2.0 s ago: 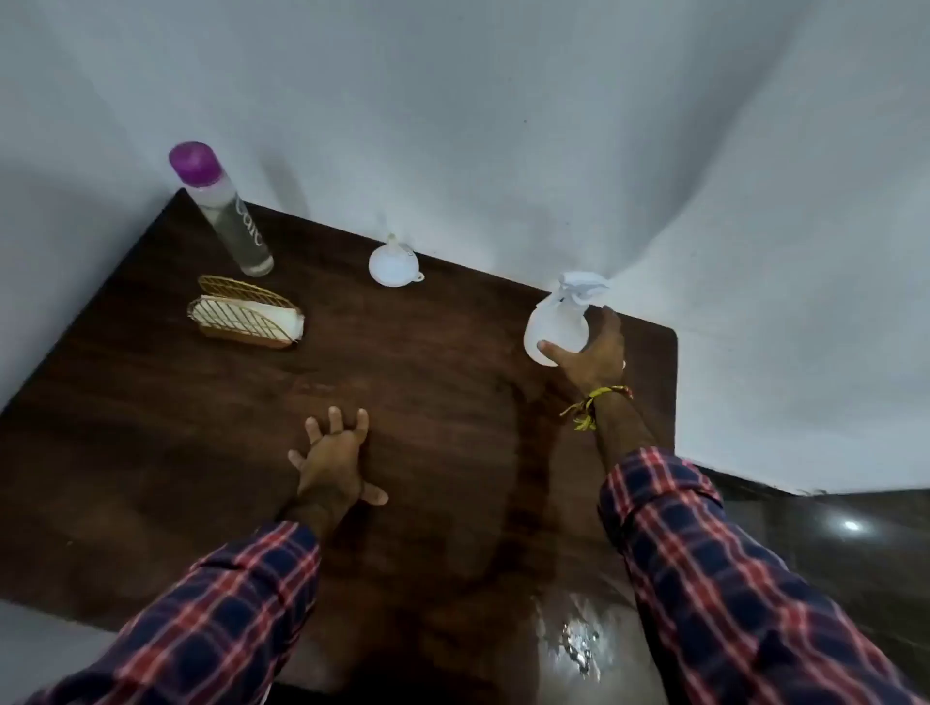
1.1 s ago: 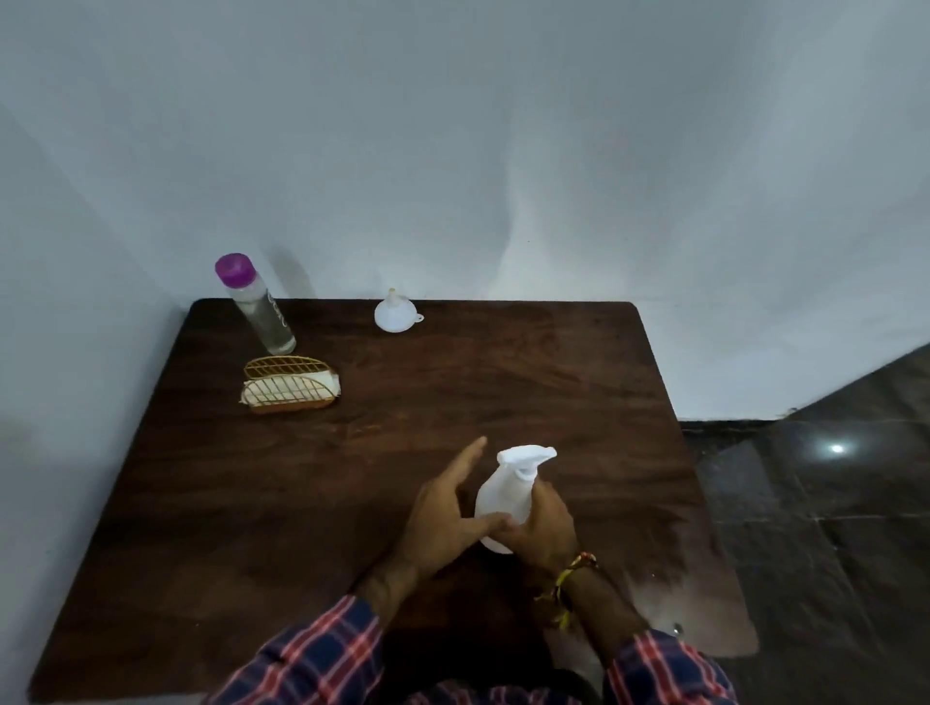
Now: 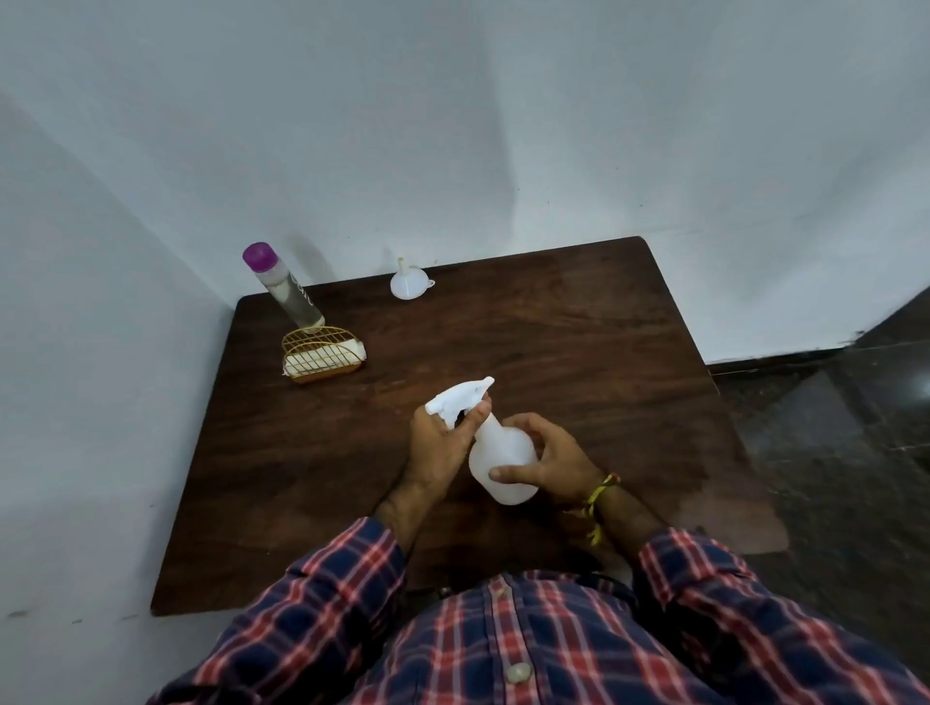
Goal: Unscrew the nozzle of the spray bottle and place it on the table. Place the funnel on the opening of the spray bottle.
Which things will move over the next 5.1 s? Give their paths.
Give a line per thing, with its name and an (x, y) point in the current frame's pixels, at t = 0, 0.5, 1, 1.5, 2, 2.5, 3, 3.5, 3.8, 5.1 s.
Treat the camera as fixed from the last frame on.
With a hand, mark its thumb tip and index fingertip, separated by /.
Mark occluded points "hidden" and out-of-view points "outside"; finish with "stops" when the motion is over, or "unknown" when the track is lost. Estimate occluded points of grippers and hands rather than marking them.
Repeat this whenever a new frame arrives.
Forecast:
white plastic spray bottle body: (503, 458) (504, 456) (506, 460) (515, 439) (535, 425) (538, 413) (519, 401) stops
white trigger spray nozzle with tube: (461, 400) (476, 407) (477, 403) (465, 357) (446, 277) (376, 299) (361, 417) (365, 426) (356, 427) (356, 427)
left hand: (489, 404)/(481, 383) (507, 413)/(490, 398) (509, 414)/(486, 392) (504, 365)/(482, 356) (487, 284)/(459, 271) (412, 303)/(379, 289) (386, 426)/(361, 428) (392, 435)/(336, 411) (414, 418)/(387, 382) (419, 416)/(384, 370)
right hand: (490, 475)/(501, 427) (482, 500)/(504, 422) (488, 489)/(504, 427) (493, 472)/(512, 413) (519, 455)/(537, 400) (520, 441)/(543, 391) (497, 427)/(540, 380) (505, 447)/(545, 436) (462, 437)/(478, 433) (402, 288)/(403, 284)

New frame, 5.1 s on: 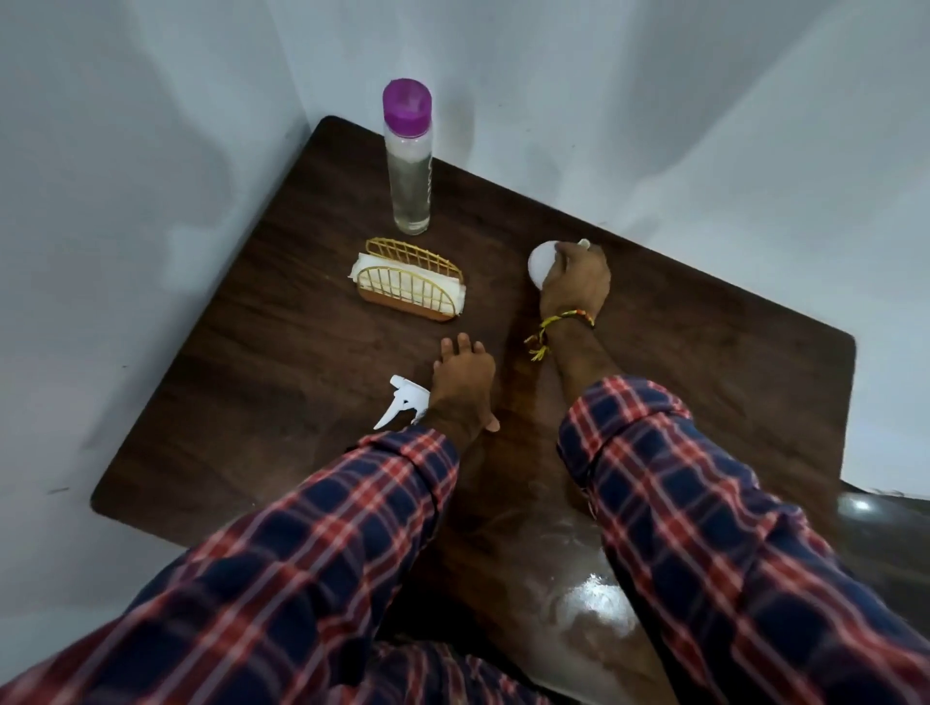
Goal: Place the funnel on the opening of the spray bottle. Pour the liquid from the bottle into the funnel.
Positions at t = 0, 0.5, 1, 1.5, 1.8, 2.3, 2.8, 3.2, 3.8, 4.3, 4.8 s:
white plastic spray bottle body: (638, 521) (638, 521) (638, 521) (659, 544) (652, 545) (647, 537) stops
white plastic funnel: (549, 263) (590, 367) (782, 501) (726, 514) (720, 535) (732, 543) stops
tall clear bottle: (410, 182) (410, 182) (410, 182) (410, 182) (410, 182) (410, 182) (410, 182) (410, 182) (410, 182) (431, 186) (546, 349)
purple bottle cap: (407, 106) (407, 106) (407, 106) (407, 106) (407, 106) (407, 106) (407, 106) (407, 106) (407, 106) (449, 120) (584, 335)
left hand: (492, 428)/(472, 338) (528, 411)/(512, 360) (671, 569)/(663, 464) (709, 560)/(689, 500) (688, 555)/(681, 497) (563, 482)/(572, 427) (339, 432)/(330, 382) (350, 457)/(333, 362) (342, 455)/(333, 355) (345, 454)/(337, 354) (365, 413)/(349, 364)
right hand: (563, 262)/(561, 250) (609, 339)/(604, 347) (786, 505)/(769, 501) (744, 510)/(739, 496) (724, 510)/(740, 488) (708, 487)/(720, 469) (499, 428)/(503, 447) (479, 345)/(477, 338) (407, 192)/(446, 179) (413, 154)/(460, 133) (528, 355)/(586, 327)

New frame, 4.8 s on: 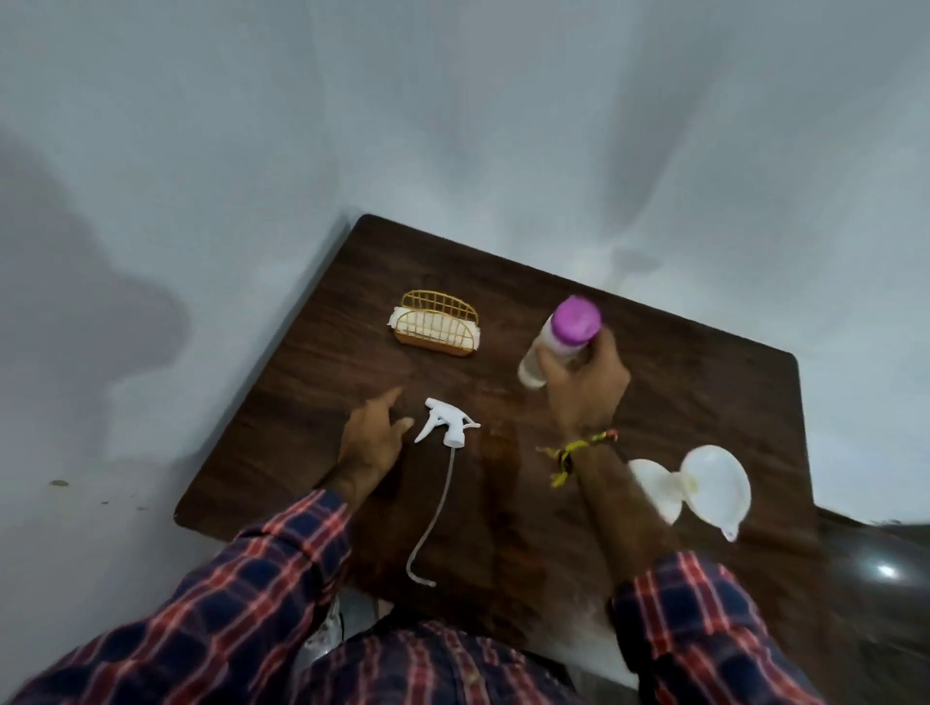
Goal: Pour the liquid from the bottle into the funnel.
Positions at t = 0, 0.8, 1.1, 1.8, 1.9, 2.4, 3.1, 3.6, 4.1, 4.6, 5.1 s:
tall clear bottle: (549, 350) (555, 522) (543, 522) (552, 519) (550, 524) (554, 521) (587, 533) (677, 592) (771, 551) (770, 522) (783, 515)
purple bottle cap: (575, 320) (605, 513) (598, 514) (604, 523) (600, 530) (604, 523) (644, 506) (560, 496) (570, 498) (581, 499) (595, 501)
left hand: (409, 420)/(394, 383) (610, 537)/(604, 470) (616, 528)/(573, 490) (609, 562)/(621, 474) (603, 556)/(622, 489) (604, 576)/(616, 484) (660, 524)/(623, 467) (551, 478)/(549, 466) (763, 568)/(740, 427) (741, 537)/(727, 441) (735, 533)/(724, 441)
right hand: (538, 344)/(576, 323) (563, 527)/(579, 482) (549, 528)/(568, 487) (550, 531)/(573, 483) (550, 534)/(571, 486) (549, 538)/(579, 490) (583, 547)/(611, 510) (672, 601)/(723, 583) (766, 564)/(814, 535) (751, 522)/(788, 478) (761, 527)/(782, 470)

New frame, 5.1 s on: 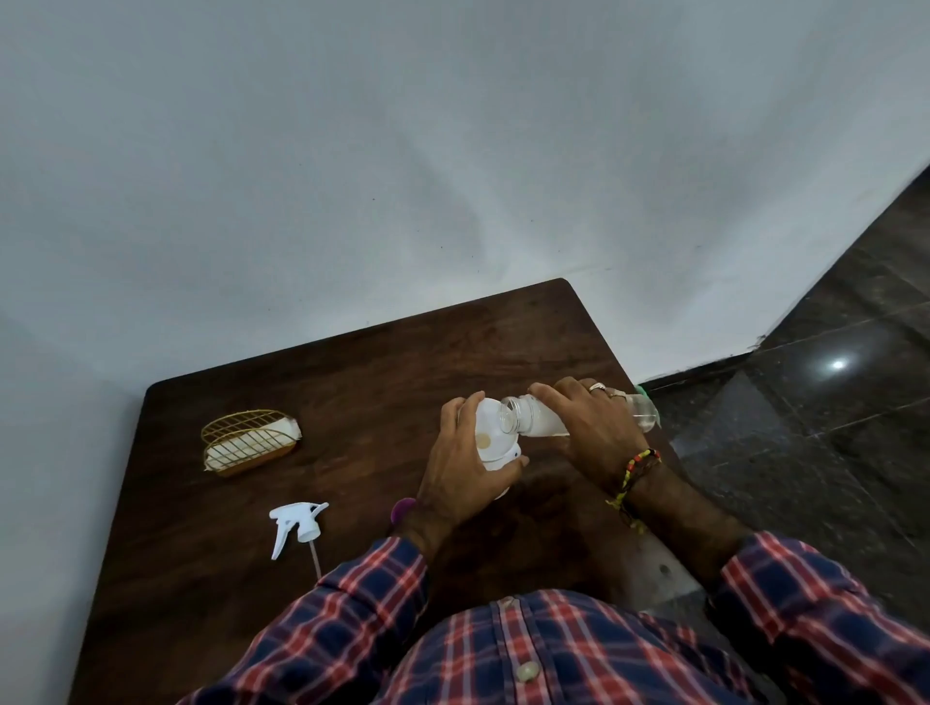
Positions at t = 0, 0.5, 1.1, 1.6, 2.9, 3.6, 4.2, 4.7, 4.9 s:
tall clear bottle: (577, 414) (579, 407) (580, 403) (578, 398) (576, 394) stops
right hand: (548, 440)/(534, 387) (564, 432)/(534, 383) (561, 427)/(532, 380) stops

